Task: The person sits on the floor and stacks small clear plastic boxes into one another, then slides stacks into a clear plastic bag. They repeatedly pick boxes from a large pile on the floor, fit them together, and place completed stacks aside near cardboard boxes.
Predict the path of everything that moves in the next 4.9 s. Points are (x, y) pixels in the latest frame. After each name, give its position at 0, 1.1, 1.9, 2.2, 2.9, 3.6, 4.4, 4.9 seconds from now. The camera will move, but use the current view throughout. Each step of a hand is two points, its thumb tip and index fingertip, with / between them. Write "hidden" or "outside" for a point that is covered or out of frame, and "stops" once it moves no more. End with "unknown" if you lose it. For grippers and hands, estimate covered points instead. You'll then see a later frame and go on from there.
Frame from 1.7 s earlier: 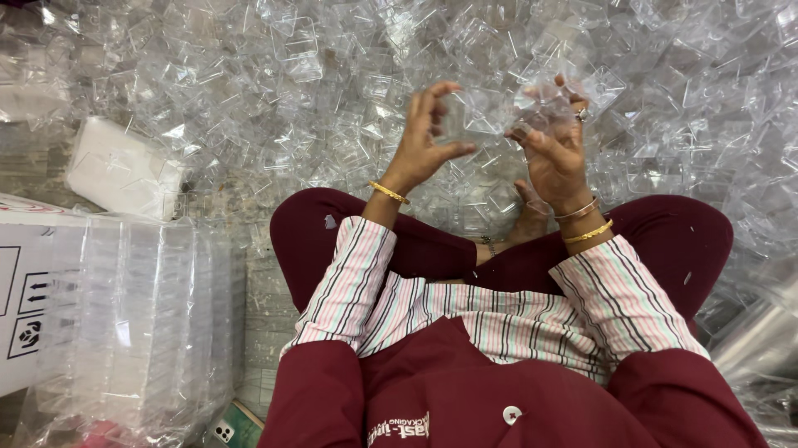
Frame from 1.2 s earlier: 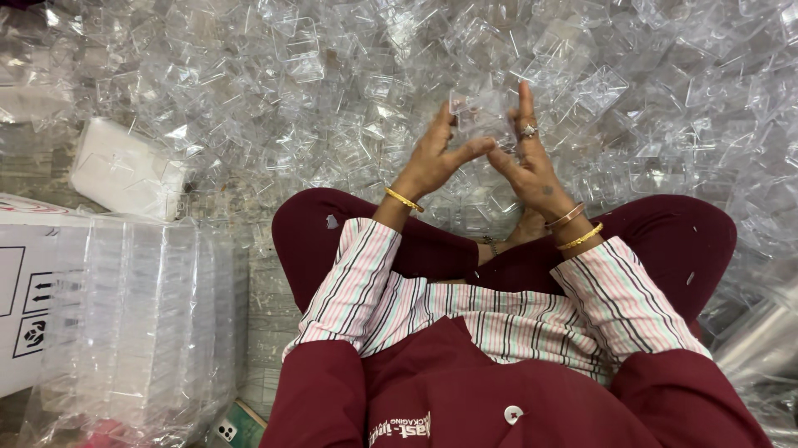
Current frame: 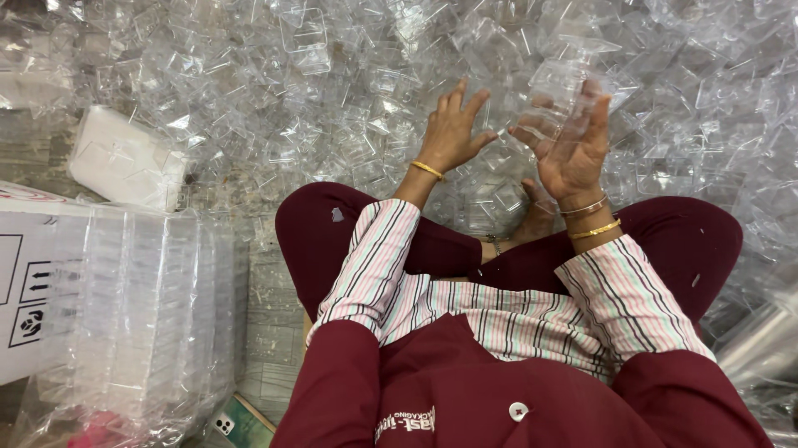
stack of clear plastic boxes: (564, 106) (495, 112) (510, 128) (484, 129) (478, 131) (475, 136) (470, 129) (489, 140)
left hand: (496, 138)/(488, 91) (499, 125)/(491, 99) (474, 113)/(474, 110) (456, 104)/(462, 92) (444, 107)/(446, 96) (453, 105)/(459, 98) (439, 111)/(434, 86) (458, 134)/(459, 122)
right hand: (607, 102)/(580, 73) (510, 138)/(521, 92) (537, 131)/(522, 91) (490, 148)/(504, 98) (484, 147)/(495, 101) (485, 159)/(491, 121) (484, 157)/(493, 110) (488, 165)/(479, 129)

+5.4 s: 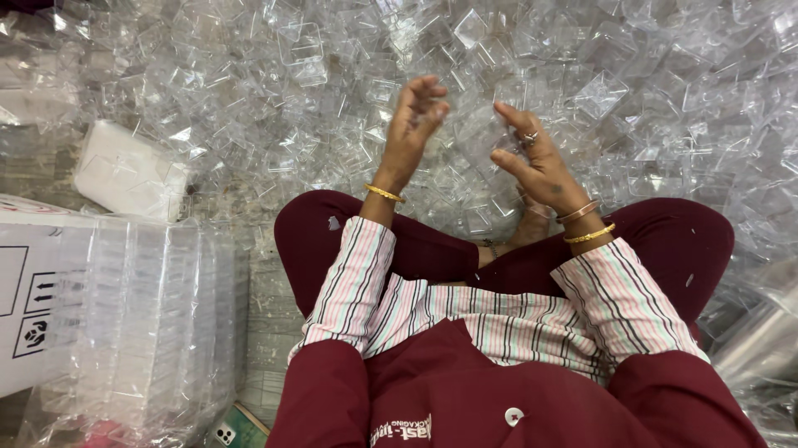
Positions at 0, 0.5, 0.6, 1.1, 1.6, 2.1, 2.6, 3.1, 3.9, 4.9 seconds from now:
stack of clear plastic boxes: (486, 139) (505, 136) (514, 136) (551, 127) (550, 127) (553, 127) (546, 133) (573, 113) (559, 111) (476, 163)
left hand: (446, 108)/(442, 82) (488, 136)/(462, 75) (498, 145)/(480, 85) (512, 169)/(507, 136) (512, 161)/(508, 146) (516, 172)/(514, 164) (504, 158)/(502, 153) (471, 135)/(465, 124) (510, 165)/(492, 126) (420, 133)/(456, 97)
right hand: (492, 159)/(496, 107) (534, 130)/(478, 127) (542, 127)/(491, 117) (571, 115)/(527, 95) (576, 118)/(538, 92) (577, 115)/(530, 102) (568, 123)/(526, 100) (604, 113)/(547, 94) (598, 106)/(544, 97) (489, 171)/(481, 125)

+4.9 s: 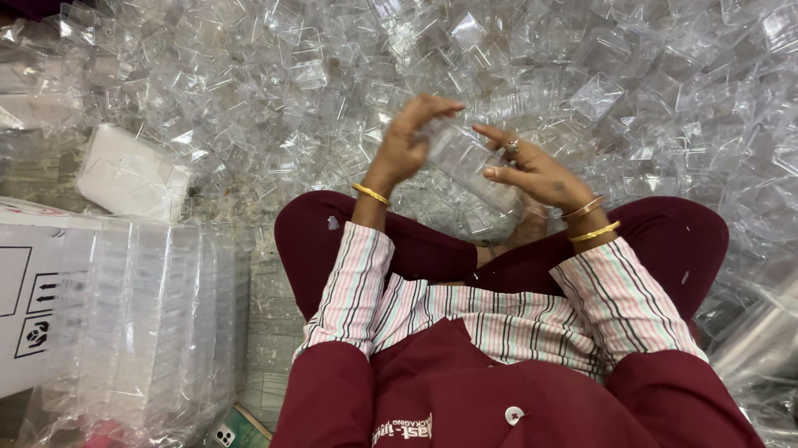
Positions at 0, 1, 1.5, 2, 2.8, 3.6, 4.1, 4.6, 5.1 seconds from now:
stack of clear plastic boxes: (474, 164) (484, 141) (479, 128) (387, 157) (270, 290) (261, 303) stops
stack of clear plastic boxes: hidden hidden hidden hidden hidden (511, 111) (508, 121) (510, 117) (483, 148)
left hand: (419, 135)/(454, 100) (475, 145)/(466, 89) (483, 145)/(470, 108) (398, 175)/(383, 157) (293, 274)/(239, 287) (347, 209)/(337, 210) (388, 172)/(367, 131) (400, 175)/(396, 135) (456, 190)/(460, 151)
right hand: (488, 173)/(479, 127) (516, 153)/(492, 122) (487, 163)/(505, 107) (482, 161)/(497, 108) (459, 196)/(446, 152) (490, 149)/(504, 103) (513, 137)/(515, 99) (519, 127)/(519, 96) (507, 131)/(490, 105)

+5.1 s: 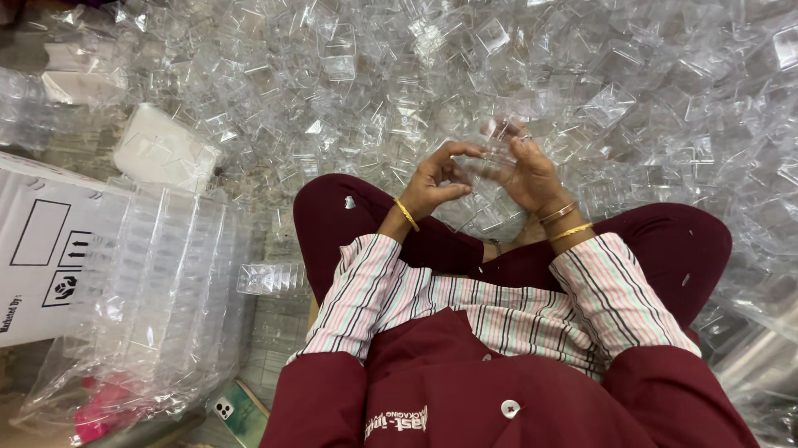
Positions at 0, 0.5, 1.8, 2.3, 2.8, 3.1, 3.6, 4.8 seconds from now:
stack of clear plastic boxes: (496, 152) (478, 160) (474, 153) (469, 145) (483, 140) (508, 137) (462, 145) (445, 148)
left hand: (466, 191)/(474, 152) (433, 158)/(418, 130) (421, 122)/(378, 94) (465, 154)/(428, 101) (454, 133)/(434, 99) (461, 158)/(437, 138) (446, 136)/(423, 103) (412, 130)/(412, 119)
right hand: (520, 136)/(506, 111) (490, 158)/(487, 121) (478, 162)/(487, 115) (478, 171)/(500, 113) (505, 145)/(507, 109) (523, 129)/(525, 98) (480, 168)/(477, 134) (454, 178)/(451, 153)

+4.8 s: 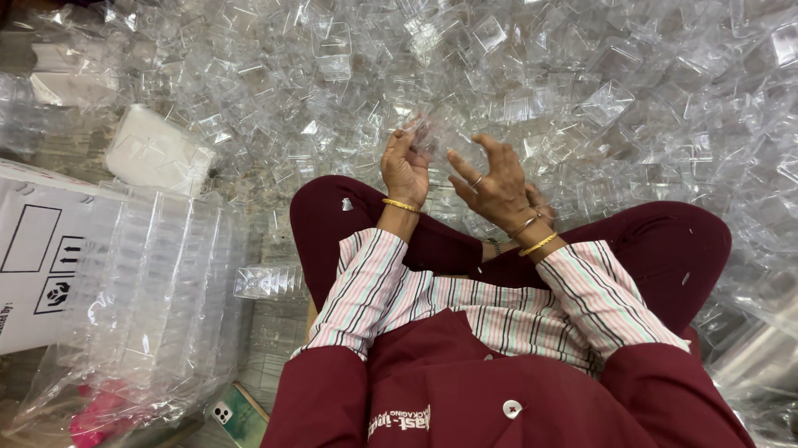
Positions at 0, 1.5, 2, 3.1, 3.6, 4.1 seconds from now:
stack of clear plastic boxes: (443, 147) (455, 170) (465, 151) (497, 141) (506, 140) (489, 162)
left hand: (409, 130)/(409, 118) (427, 134)/(434, 120) (439, 139)/(433, 112) outside (322, 99)/(316, 89) (382, 131)/(356, 94)
right hand: (452, 177)/(448, 153) (488, 162)/(465, 146) (499, 144)/(475, 129) (523, 124)/(502, 104) (532, 127)/(511, 103) (516, 139)/(502, 113)

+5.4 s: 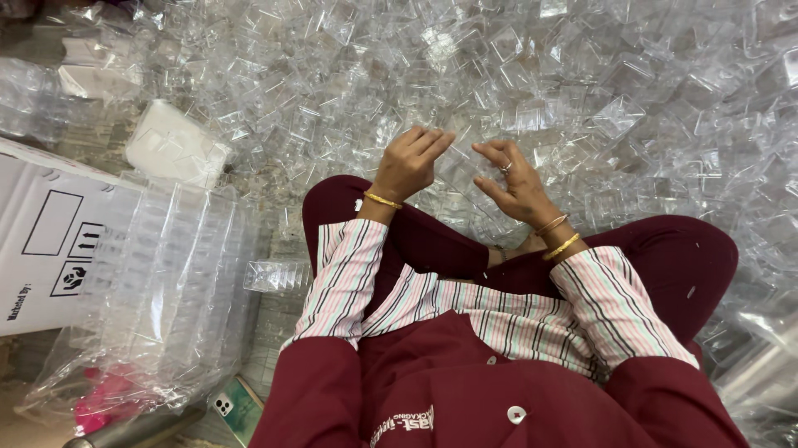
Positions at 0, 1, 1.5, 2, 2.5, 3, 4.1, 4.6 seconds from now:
stack of clear plastic boxes: (277, 276) (277, 276) (253, 269) (270, 262) (242, 253) (399, 204) (536, 272) (530, 258)
stack of clear plastic boxes: (464, 168) (485, 144) (480, 142) (485, 136) (487, 144) (447, 202) hidden hidden
left hand: (430, 148)/(451, 131) (457, 179)/(417, 132) (262, 256)/(206, 253) (299, 245)/(246, 251) (274, 226)/(207, 248) (443, 242)/(428, 174) (489, 303)/(482, 246) (473, 309)/(460, 247)
right hand: (476, 183)/(475, 148) (506, 175)/(521, 122) (492, 171)/(515, 116) (501, 162)/(514, 110) (505, 181)/(520, 135) (469, 249)/(485, 215) (525, 344)/(481, 346) (779, 284)/outside

